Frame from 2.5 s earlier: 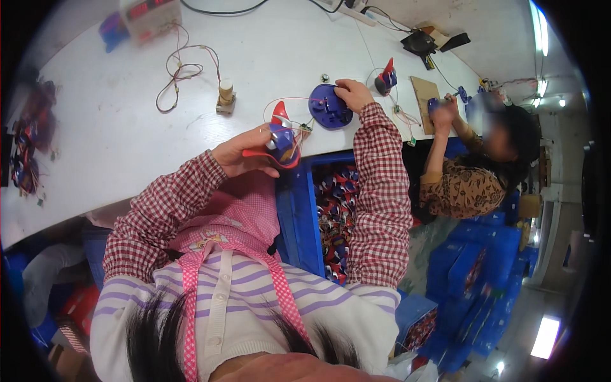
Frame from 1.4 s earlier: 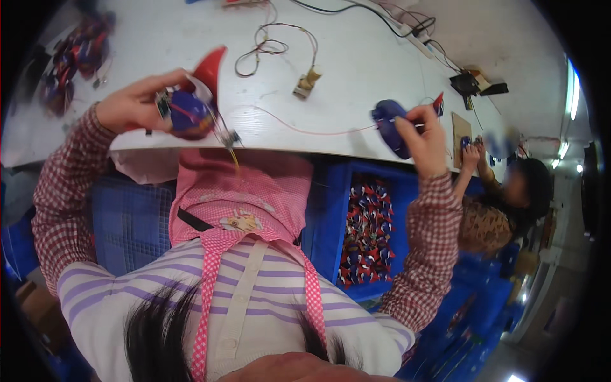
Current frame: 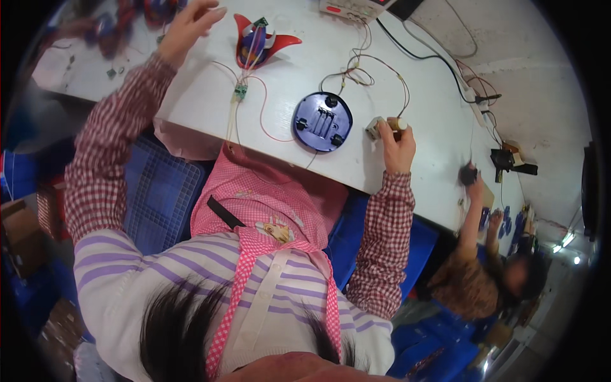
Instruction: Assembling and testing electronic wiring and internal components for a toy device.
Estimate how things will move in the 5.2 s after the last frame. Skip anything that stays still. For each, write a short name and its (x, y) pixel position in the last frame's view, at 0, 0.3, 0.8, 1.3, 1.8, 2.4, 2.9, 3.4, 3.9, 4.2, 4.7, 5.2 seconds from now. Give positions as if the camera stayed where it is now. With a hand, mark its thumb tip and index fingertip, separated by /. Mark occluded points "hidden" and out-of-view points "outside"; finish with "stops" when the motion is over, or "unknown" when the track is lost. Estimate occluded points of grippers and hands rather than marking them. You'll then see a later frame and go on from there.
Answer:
purple horned toy head with red collar: (258, 44) (258, 44) (258, 44) (258, 44) (258, 44) (258, 44) (255, 70) (270, 52) (265, 57) (260, 43) (243, 58) (243, 58)
wired battery test probe: (386, 127) (373, 118) (330, 120) (326, 122) stops
small green wired circuit board: (241, 91) (241, 91) (241, 91) (241, 91) (241, 91) (241, 91) (220, 108) (223, 104) (222, 101) (231, 94) (222, 101) (213, 107)
tan-backed switch circuit board: (261, 23) (261, 23) (261, 23) (261, 23) (261, 23) (266, 16) (238, 47) (236, 60) (234, 75) (225, 108) (232, 103) (241, 121)
left hand: (219, 16)/(218, 1) (297, 102)/(300, 85) (302, 102)/(305, 92) (305, 100)/(307, 90) (252, 78)/(236, 65) (266, 27)/(259, 17) (229, 48)/(240, 43) (264, 57)/(272, 58) (222, 72)/(234, 67) (218, 114)/(223, 103) (221, 109)/(226, 103) (233, 126)/(240, 126)
right hand: (380, 126)/(391, 119) (373, 115)/(379, 109) (325, 122)/(334, 111) (320, 125)/(328, 115) (323, 137)/(343, 119) (272, 158)/(275, 148) (252, 117)/(260, 100) (252, 88)/(269, 80) (268, 76)/(284, 73) (280, 59)/(297, 53) (247, 100)/(255, 87) (247, 130)/(250, 118)

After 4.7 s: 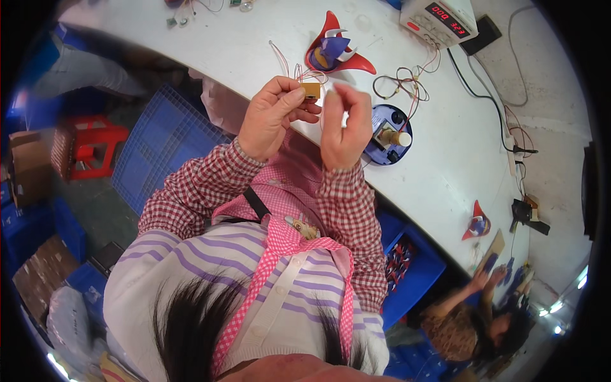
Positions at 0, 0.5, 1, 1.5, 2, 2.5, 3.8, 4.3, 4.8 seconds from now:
small green wired circuit board: (299, 85) (288, 89) (288, 89) (288, 89) (290, 91) (290, 85) (292, 83) (297, 84) (326, 89)
tan-backed switch circuit board: (310, 91) (315, 111) (316, 119) (313, 126) (324, 121) (314, 121) (313, 121) (313, 121) (323, 112)
left hand: (299, 93)/(303, 89) (306, 114)/(311, 116) (308, 126)/(309, 128) (305, 133)/(306, 132) (286, 96)/(278, 82) (288, 93)/(281, 88) (301, 90)/(292, 75) (305, 90)/(296, 76) (323, 97)/(323, 82)
right hand: (329, 93)/(339, 82) (319, 122)/(327, 112) (318, 130)/(321, 123) (319, 128)/(322, 117) (333, 124)/(333, 115) (323, 123)/(324, 116) (321, 124)/(322, 116) (322, 123)/(323, 115) (329, 117)/(331, 111)

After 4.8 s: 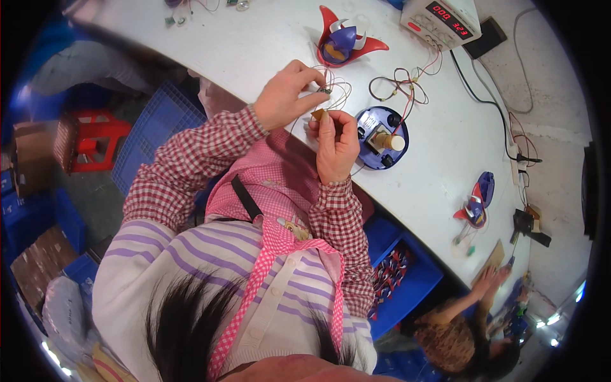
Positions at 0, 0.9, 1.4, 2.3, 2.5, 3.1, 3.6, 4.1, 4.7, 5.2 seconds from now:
small green wired circuit board: (324, 91) (302, 84) (302, 84) (302, 84) (302, 84) (309, 79) stops
tan-backed switch circuit board: (319, 115) (313, 119) (314, 122) (314, 126) (315, 126) (316, 124) (314, 122) (314, 125) (313, 126) hidden
left hand: (320, 99)/(321, 84) (306, 122)/(303, 126) (305, 124)/(305, 130) (329, 44)/(324, 18) (319, 52)/(312, 24) (312, 86)/(310, 75) (318, 87)/(313, 79) stops
right hand: (324, 119)/(327, 114) (317, 131)/(326, 119) (316, 132)/(321, 122) (320, 129)/(322, 123) (318, 131)/(322, 124) (317, 129)/(322, 122) (314, 129)/(321, 121) (319, 125)/(321, 118) (319, 124)/(321, 121) unknown

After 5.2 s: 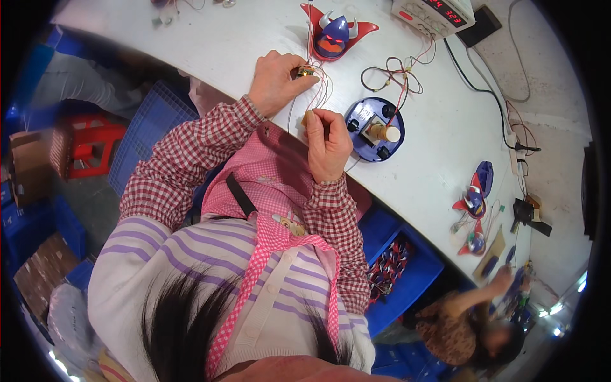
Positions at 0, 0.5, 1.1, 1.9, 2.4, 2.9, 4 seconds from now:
tan-backed switch circuit board: hidden hidden (305, 120) (305, 121) (305, 122) (310, 119) (346, 96)
left hand: (311, 81)/(304, 71) (304, 84)/(298, 60) (271, 144)/(273, 126) (257, 158)/(262, 149) (278, 148)/(284, 140) (301, 119)/(301, 119) (292, 109)/(296, 98)

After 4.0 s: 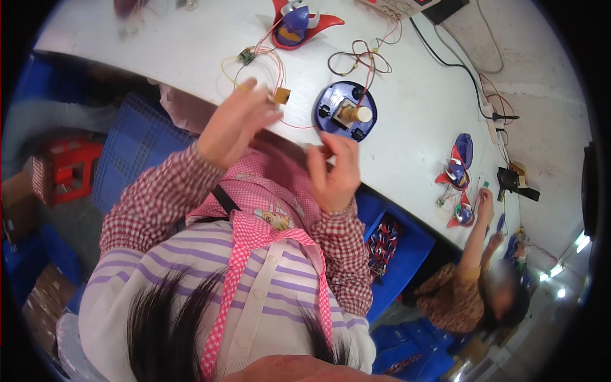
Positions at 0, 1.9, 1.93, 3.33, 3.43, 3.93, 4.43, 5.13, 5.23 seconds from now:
purple horned toy head with red collar: (295, 24) (305, 27) (305, 27) (311, 75) (277, 64) (111, 15) hidden hidden hidden
round blue toy base: (346, 112) (346, 112) (346, 112) (302, 119) (272, 109) (113, 22) hidden hidden hidden
small green wired circuit board: (247, 56) hidden hidden (295, 160) (269, 154) (129, 33) hidden hidden hidden
left hand: (262, 102)/(266, 92) (297, 33)/(299, 1) (300, 35)/(301, 1) (310, 94)/(316, 60) (269, 72)/(279, 46) (140, 5)/outside (122, 7)/(115, 8) (448, 190)/(474, 167) (443, 179)/(464, 159)
right hand: (314, 147)/(325, 133) (256, 69)/(250, 60) (255, 69)/(250, 61) (349, 88)/(360, 73) (321, 80)/(329, 55) (292, 109)/(299, 98) (311, 117)/(325, 108) (473, 213)/(471, 209) (475, 222)/(473, 216)

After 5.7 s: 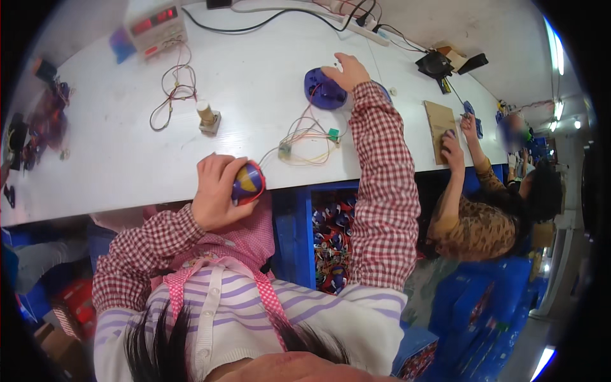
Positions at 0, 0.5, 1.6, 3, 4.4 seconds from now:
wired battery test probe: (207, 118) (207, 118) (207, 118) (202, 107) (154, 157)
purple horned toy head with red collar: (245, 182) (204, 198) (95, 206) (91, 137) (91, 137)
round blue toy base: (325, 89) (310, 103) (255, 148) (171, 149) (149, 159)
small green wired circuit board: (284, 150) (87, 182) stops
green switch circuit board: (333, 135) (333, 135) (165, 236) hidden (110, 223)
left hand: (252, 199)/(248, 158) (215, 215)/(202, 175) (106, 223)/(91, 181) (159, 142)/(157, 132) (83, 203)/(82, 196)
right hand: (324, 66)/(337, 55) (307, 90)/(336, 89) (255, 116)/(264, 103) (195, 100)/(207, 97) (157, 191)/(152, 179)

